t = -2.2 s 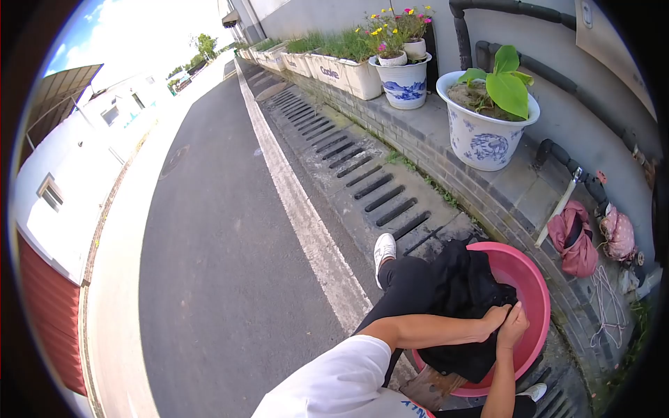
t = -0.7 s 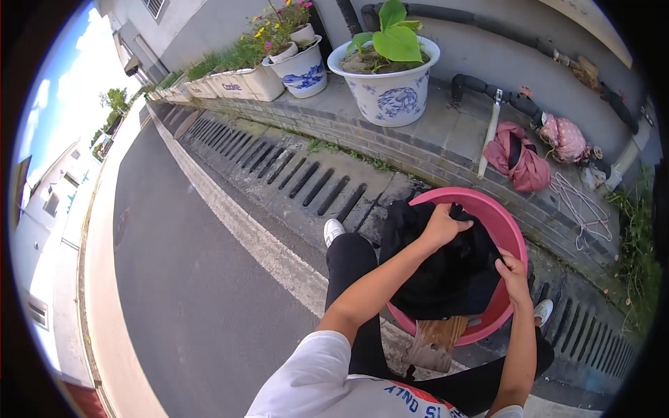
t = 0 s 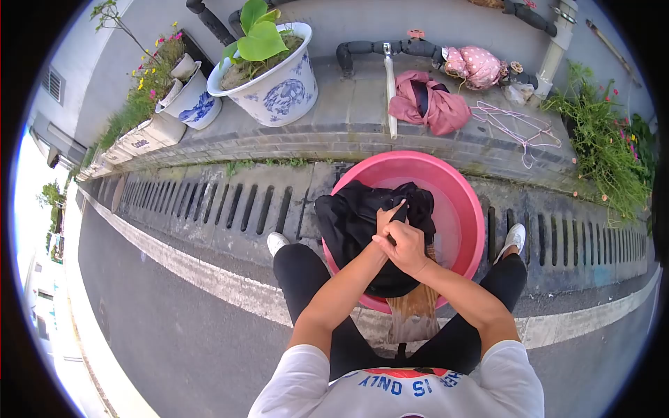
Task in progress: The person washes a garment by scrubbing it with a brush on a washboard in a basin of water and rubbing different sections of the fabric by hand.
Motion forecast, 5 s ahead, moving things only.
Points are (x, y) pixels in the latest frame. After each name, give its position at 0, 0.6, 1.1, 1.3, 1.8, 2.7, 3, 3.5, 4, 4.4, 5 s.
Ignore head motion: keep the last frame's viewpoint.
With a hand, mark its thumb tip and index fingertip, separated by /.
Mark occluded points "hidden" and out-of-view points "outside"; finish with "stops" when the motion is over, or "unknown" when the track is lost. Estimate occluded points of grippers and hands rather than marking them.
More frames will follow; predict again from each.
black garment: (374, 232) (373, 232) (374, 233) (376, 233) (388, 241) (399, 229) (377, 234) (371, 227) (372, 231) (369, 229) (383, 236)
left hand: (403, 210)/(403, 207) (395, 214)/(406, 212) (402, 212)/(412, 218) (403, 216)/(415, 220) (414, 209)/(409, 216) (393, 197)/(395, 193) (395, 194)/(401, 200) (398, 208)/(408, 211) (399, 217)/(408, 221) (401, 213)/(411, 219) (397, 203)/(396, 202)
right hand: (386, 226)/(393, 226) (395, 215)/(402, 224) (394, 221)/(403, 229) (403, 212)/(410, 222) (420, 194)/(426, 213) (459, 191)/(451, 186) (406, 212)/(406, 206) (394, 217)/(404, 224) (388, 228)/(402, 235) (403, 206)/(412, 217) (421, 210)/(426, 209)

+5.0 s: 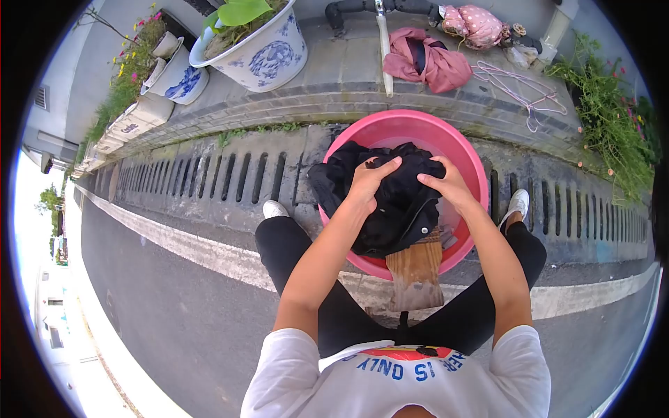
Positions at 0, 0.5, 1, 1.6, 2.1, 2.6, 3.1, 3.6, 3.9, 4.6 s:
black garment: (382, 199) (405, 186) (388, 197) (361, 194) (352, 199) (357, 198) (363, 191) (371, 194) (384, 199) (392, 195)
left hand: (396, 162)/(394, 161) (372, 143)/(367, 140) (425, 180)/(423, 171) (405, 165)/(415, 175) (395, 168)/(406, 180) (399, 173)/(410, 186) (400, 181)/(410, 185) (400, 168)/(407, 182) (388, 142)/(388, 163) (408, 181)/(405, 175)
right hand: (422, 170)/(427, 169) (475, 163)/(469, 168) (440, 165)/(442, 168) (401, 169)/(404, 177) (389, 183)/(395, 191) (401, 172)/(404, 185) (399, 181)/(405, 190) (426, 154)/(427, 175) (422, 177)/(422, 181) (447, 155)/(443, 158)

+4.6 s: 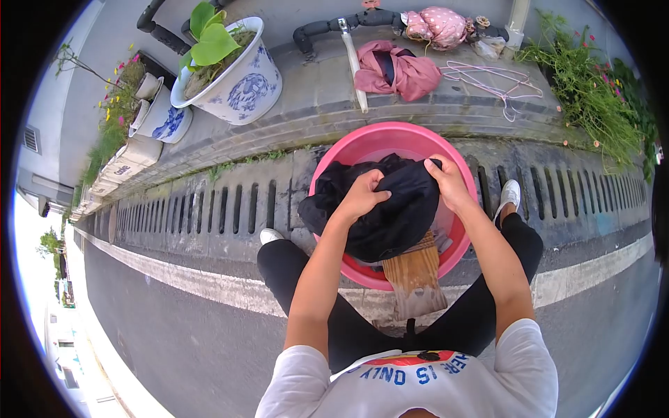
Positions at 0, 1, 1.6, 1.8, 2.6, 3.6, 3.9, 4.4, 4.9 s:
black garment: (376, 209) (357, 203) (354, 205) (357, 208) (389, 214) (393, 212) (392, 211) (391, 217) (397, 220)
left hand: (390, 193)/(386, 188) (381, 182)/(394, 182) (384, 205)/(392, 206) (391, 205)/(402, 208) (364, 210)/(352, 208) (366, 179)/(364, 183) (369, 180)/(367, 184) (375, 189)/(372, 192) (392, 217)/(387, 206)
right hand: (425, 162)/(421, 166) (376, 188)/(389, 194) (379, 187)/(389, 199) (388, 185)/(396, 197) (453, 178)/(445, 174) (452, 184)/(449, 184) (454, 181)/(450, 182) (448, 205)/(439, 196) (434, 187)/(431, 196)

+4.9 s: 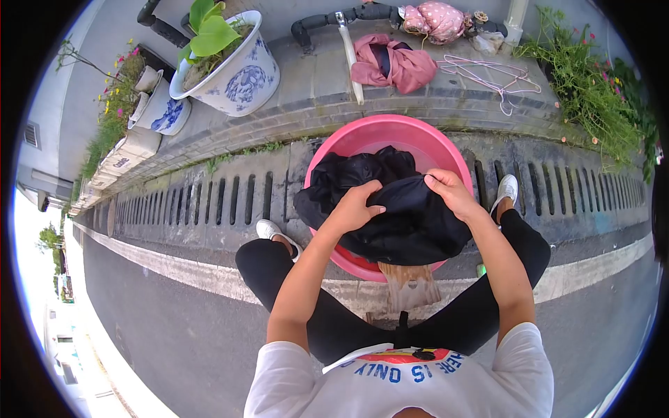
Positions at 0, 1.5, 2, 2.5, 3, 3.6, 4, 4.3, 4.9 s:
black garment: (389, 209) (371, 222) (375, 214) (382, 213) (390, 204) (375, 210) (366, 216) (361, 213) (360, 209)
small green scrubbing brush: (483, 270) (483, 270) (483, 270) hidden hidden hidden (565, 205) (410, 237) (394, 229)
left hand: (384, 206)/(379, 195) (388, 174)/(387, 156) (408, 213)/(395, 188) (407, 214)/(401, 192) (414, 287)/(416, 265) (409, 288)/(413, 265) (410, 303)/(417, 289) (406, 307)/(412, 299) (399, 306)/(398, 301)
right hand: (426, 176)/(423, 186) (407, 281)/(409, 275) (588, 224)/(589, 221) (490, 277)/(491, 274) (489, 279)/(494, 273) (492, 287)/(494, 281) (561, 213)/(563, 208) (420, 231)/(419, 228) (395, 221)/(396, 219)

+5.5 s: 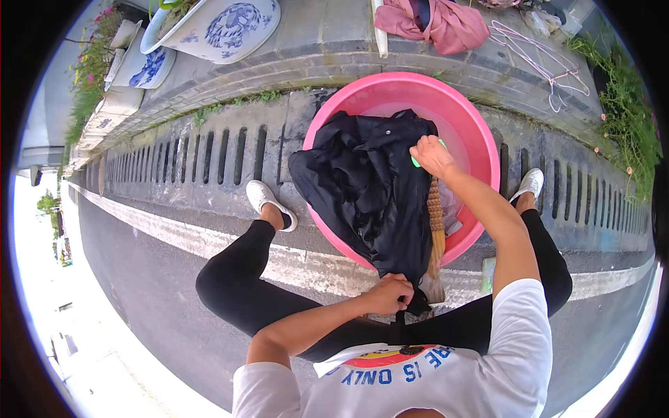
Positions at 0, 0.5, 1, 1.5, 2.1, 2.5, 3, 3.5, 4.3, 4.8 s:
black garment: (368, 188) (369, 198) (373, 197) (372, 193) (369, 192) (372, 188) (374, 183) (390, 193) (430, 213) (394, 232)
small green scrubbing brush: (426, 155) (410, 249) (430, 219) (413, 309) (431, 238) (439, 192) (443, 144) (519, 150) (500, 291) hidden
left hand: (402, 309)/(403, 304) (409, 284)/(407, 278) (377, 234)/(374, 233) (375, 232)/(373, 232) (376, 235)/(372, 233) (377, 239)/(373, 236) (382, 243)/(381, 239) (397, 165)/(392, 147) (400, 179)/(401, 172) (405, 179)/(401, 178)
right hand: (417, 162)/(418, 161) (416, 231)/(420, 229) (427, 219)/(433, 211) (411, 303)/(422, 290) (398, 238)/(410, 231) (394, 208)/(405, 202) (404, 149)/(414, 149) (497, 155)/(507, 153) (492, 272)/(504, 269) (559, 210)/(564, 196)

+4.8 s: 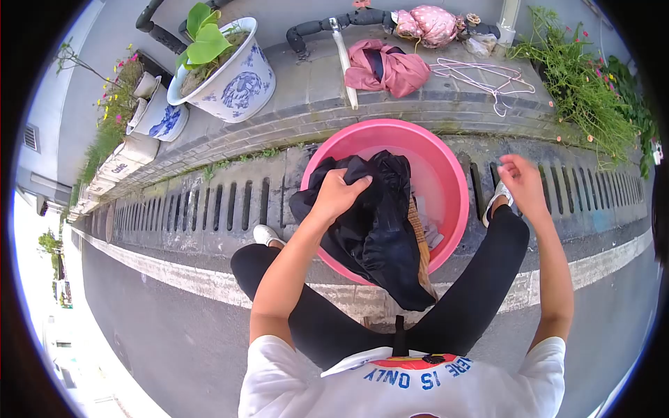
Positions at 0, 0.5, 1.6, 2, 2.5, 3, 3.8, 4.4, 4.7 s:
black garment: (368, 222) (360, 213) (335, 228) (338, 225) (343, 216) (351, 221) (339, 213) (342, 212) (345, 216)
left hand: (369, 180)/(367, 182) (317, 156)/(327, 160) (363, 198)/(379, 199) (373, 191)/(386, 191) (377, 200)/(391, 202) (371, 198)/(367, 188) (351, 173)/(358, 184) (363, 190)/(377, 185) (367, 191)/(383, 191)
right hand: (501, 178)/(503, 166) (391, 144)/(386, 152) (356, 194)/(364, 205) (348, 215)/(356, 218) (358, 207)/(369, 212) (379, 172)/(392, 178) (342, 215)/(353, 210) (353, 207)/(363, 211) (359, 206)/(362, 198)

